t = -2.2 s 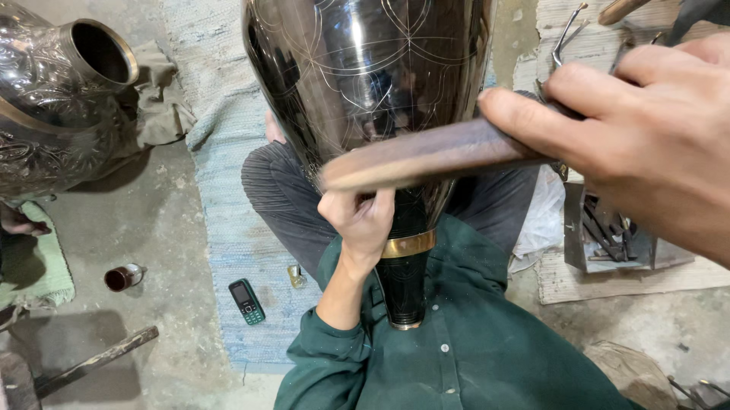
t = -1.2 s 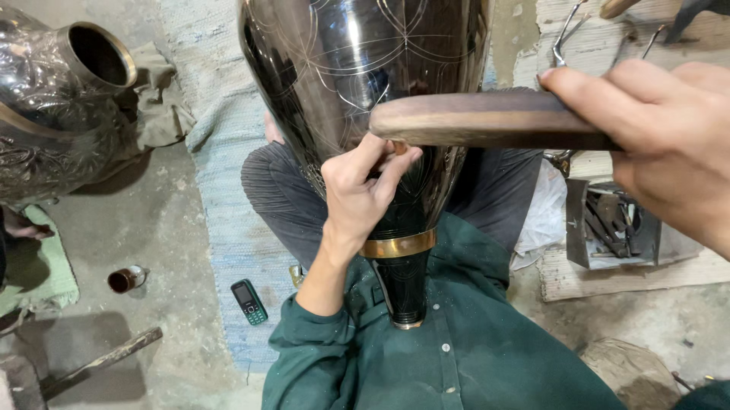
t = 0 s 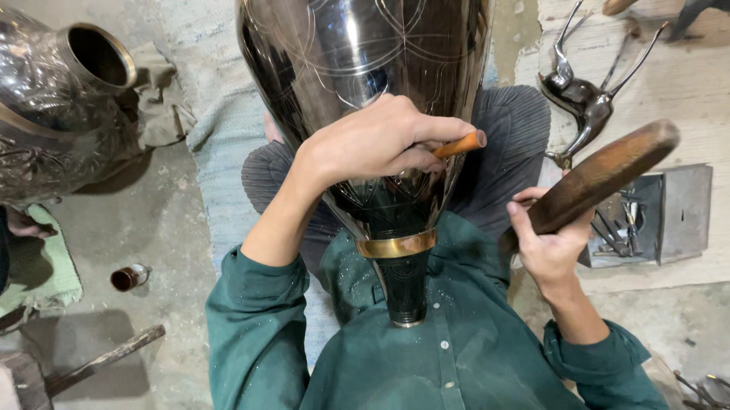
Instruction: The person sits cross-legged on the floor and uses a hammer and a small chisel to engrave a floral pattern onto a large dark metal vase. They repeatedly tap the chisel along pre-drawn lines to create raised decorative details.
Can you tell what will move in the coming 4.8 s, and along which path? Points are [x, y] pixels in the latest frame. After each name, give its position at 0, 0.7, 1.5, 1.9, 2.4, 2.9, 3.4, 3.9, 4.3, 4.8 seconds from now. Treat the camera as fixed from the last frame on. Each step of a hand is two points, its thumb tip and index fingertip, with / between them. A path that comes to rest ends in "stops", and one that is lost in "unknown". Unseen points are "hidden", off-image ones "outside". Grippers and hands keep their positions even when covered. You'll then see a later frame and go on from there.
flat wooden mallet stick: [587, 188] [522, 148] [515, 110] [514, 103] [464, 127] [513, 119] [519, 112] [509, 127] [505, 132] [502, 131]
small orange-handled chisel: [454, 148] [393, 125] [392, 139] [369, 168] [389, 158] [411, 146] [406, 156] [403, 156] [410, 159] [409, 162]
left hand: [439, 167]/[478, 130] [406, 142]/[394, 99] [406, 145]/[394, 123] [390, 159]/[361, 154] [392, 161]/[380, 163] [418, 156]/[413, 129] [419, 165]/[410, 144] [415, 163]/[403, 150] [418, 167]/[409, 150] [422, 170]/[410, 148]
right hand: [513, 204]/[549, 179] [538, 170]/[527, 117] [593, 116]/[538, 64] [586, 111]/[531, 62] [554, 115]/[491, 74] [583, 126]/[535, 81] [569, 131]/[534, 78] [579, 136]/[539, 84] [566, 142]/[532, 92] [557, 137]/[521, 96]

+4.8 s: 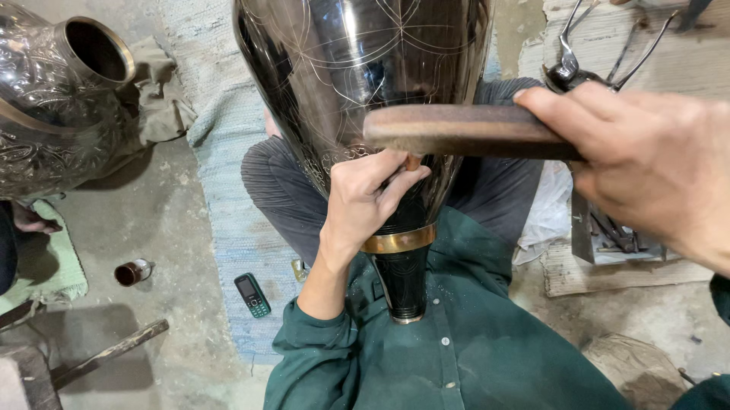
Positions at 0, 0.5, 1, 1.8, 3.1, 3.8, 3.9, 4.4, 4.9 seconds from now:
flat wooden mallet stick: [508, 132] [510, 129] [556, 124] [489, 210] [470, 228] [519, 166] [563, 133] [550, 68] [589, 82]
small orange-handled chisel: [412, 163] [417, 164] [420, 173] [262, 122] [260, 156] [376, 112] [378, 114] [381, 113] [409, 119]
left hand: [425, 171]/[413, 149] [428, 176]/[418, 151] [429, 182]/[420, 167] [263, 114]/[268, 107] [262, 156]/[263, 144] [393, 128]/[373, 83] [395, 131]/[375, 89] [397, 130]/[372, 80] [412, 145]/[415, 97]
right hand: [565, 139]/[529, 96] [553, 129]/[535, 90] [561, 143]/[542, 105] [487, 168]/[501, 138] [454, 234]/[479, 192] [490, 212]/[496, 193] [511, 190]/[525, 176] [564, 113]/[594, 71] [603, 138]/[626, 91]

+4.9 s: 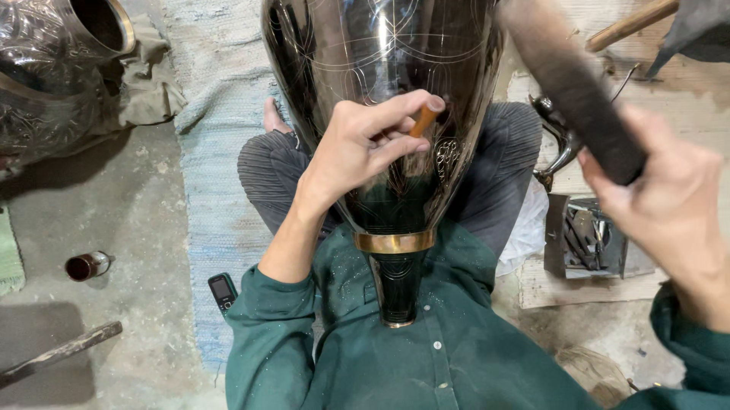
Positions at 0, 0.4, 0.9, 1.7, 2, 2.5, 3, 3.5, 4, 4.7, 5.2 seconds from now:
flat wooden mallet stick: [582, 105] [566, 185] [522, 180] [609, 129] [681, 90] [520, 105] [578, 53] [533, 89] [523, 83] [522, 76] [544, 111]
small orange-handled chisel: [423, 122] [443, 144] [446, 132] [431, 133] [419, 122] [384, 129] [399, 110] [397, 112] [402, 119] [385, 127] [432, 119]
left hand: [423, 147]/[432, 101] [435, 162]/[462, 123] [436, 151]/[470, 109] [425, 153]/[448, 115] [420, 146]/[430, 93] [401, 137]/[380, 109] [411, 127]/[401, 79] [414, 126]/[399, 79] [414, 131]/[403, 94] [405, 130]/[374, 104] [442, 138]/[438, 96]
right hand: [589, 154]/[612, 114] [549, 196]/[579, 179] [520, 217]/[546, 189] [574, 175]/[596, 171] [612, 155]/[630, 145] [598, 125]/[562, 63] [581, 107]/[585, 39] [595, 116]/[575, 71] [590, 101]/[559, 49] [605, 106]/[557, 37] [606, 139]/[603, 92]

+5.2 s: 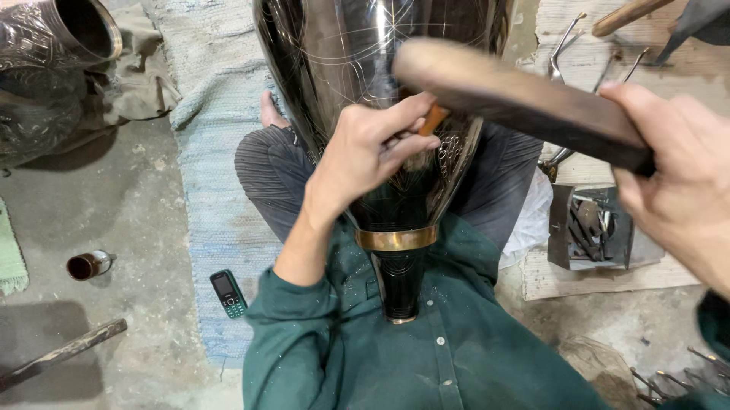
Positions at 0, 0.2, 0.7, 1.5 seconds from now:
flat wooden mallet stick: [547, 112] [563, 148] [529, 171] [555, 127]
small orange-handled chisel: [431, 121] [460, 134] [463, 126] [404, 108]
left hand: [442, 139]/[438, 97] [451, 154]/[486, 113] [458, 147]/[493, 101] [419, 127]/[412, 78]
right hand: [612, 141]/[610, 92] [586, 187]/[607, 154] [536, 215]/[553, 182] [586, 161]/[586, 118]

